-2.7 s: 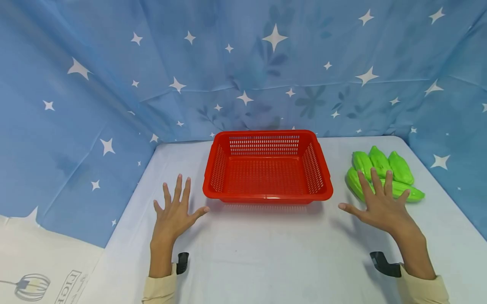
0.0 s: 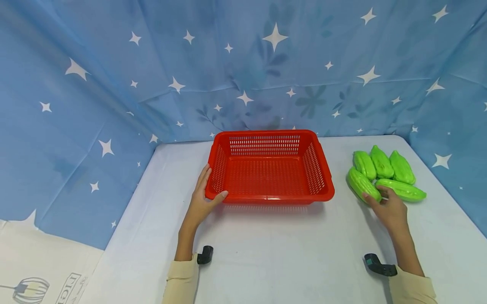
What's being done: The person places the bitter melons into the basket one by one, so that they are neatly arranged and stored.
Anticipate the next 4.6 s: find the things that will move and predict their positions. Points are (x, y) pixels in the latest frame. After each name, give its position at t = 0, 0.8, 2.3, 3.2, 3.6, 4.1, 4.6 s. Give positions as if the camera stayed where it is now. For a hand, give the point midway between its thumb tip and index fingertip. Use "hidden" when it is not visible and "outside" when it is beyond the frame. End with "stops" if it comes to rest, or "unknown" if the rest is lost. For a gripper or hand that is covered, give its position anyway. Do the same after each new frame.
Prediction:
green bitter melon: (364, 185) (362, 182) (342, 152) (290, 146) (276, 146) (260, 151) (253, 151)
right hand: (376, 192) (374, 188) (359, 154) (300, 145) (285, 147) (265, 153) (259, 151)

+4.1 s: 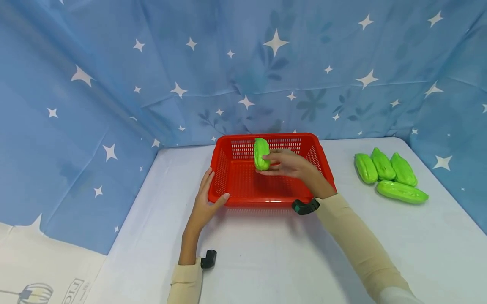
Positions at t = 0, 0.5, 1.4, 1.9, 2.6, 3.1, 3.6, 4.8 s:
green bitter melon: (262, 154) (255, 154) (251, 159) (248, 162) (241, 169) (238, 172) (236, 171) (233, 171)
right hand: (267, 156) (261, 154) (253, 153) (249, 158) (241, 167) (240, 168) (238, 171) (237, 171)

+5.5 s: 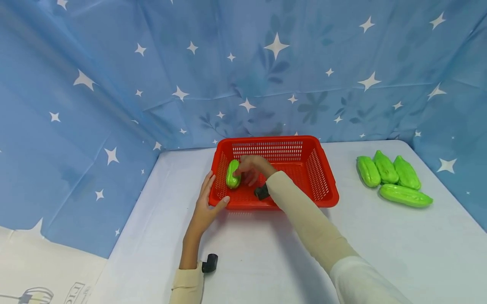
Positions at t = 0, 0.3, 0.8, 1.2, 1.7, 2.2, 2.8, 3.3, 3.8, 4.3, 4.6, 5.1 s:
right hand: (240, 174) (239, 172) (237, 165) (239, 158) (256, 156) (290, 155) (331, 159) (389, 174) (425, 187) (423, 196) (423, 197) (424, 200)

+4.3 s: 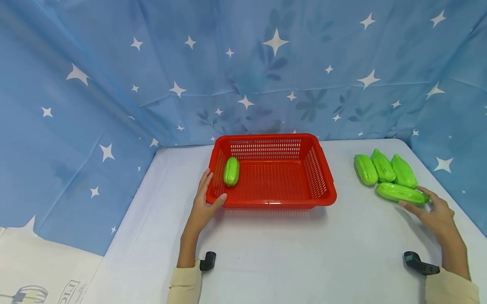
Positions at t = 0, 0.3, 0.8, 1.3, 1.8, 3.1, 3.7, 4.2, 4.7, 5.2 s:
green bitter melon: (403, 193) (403, 194) (402, 197) (407, 197) (410, 197) (400, 180) (383, 175) (375, 169) (367, 164) (354, 163)
right hand: (420, 195) (420, 196) (421, 199) (424, 200) (424, 195) (411, 182) (402, 169) unknown

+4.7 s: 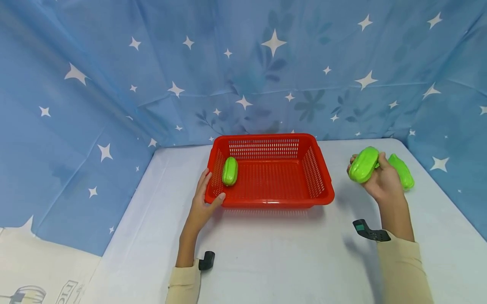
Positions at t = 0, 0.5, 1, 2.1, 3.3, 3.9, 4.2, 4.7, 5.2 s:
green bitter melon: (364, 165) (351, 163) (345, 156) (306, 142) (256, 153) (246, 163) (246, 164) (245, 170) (244, 171)
right hand: (378, 149) (354, 150) (355, 141) (311, 133) (259, 147) (246, 160) (246, 163) (245, 169) (244, 171)

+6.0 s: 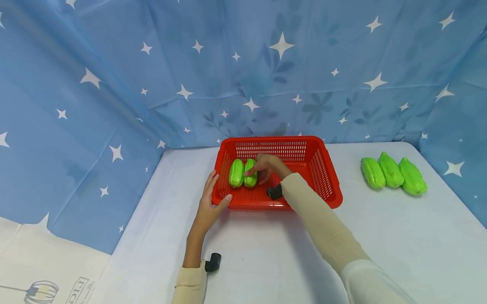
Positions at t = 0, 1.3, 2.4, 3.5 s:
right hand: (252, 172) (258, 169) (316, 143) (435, 181)

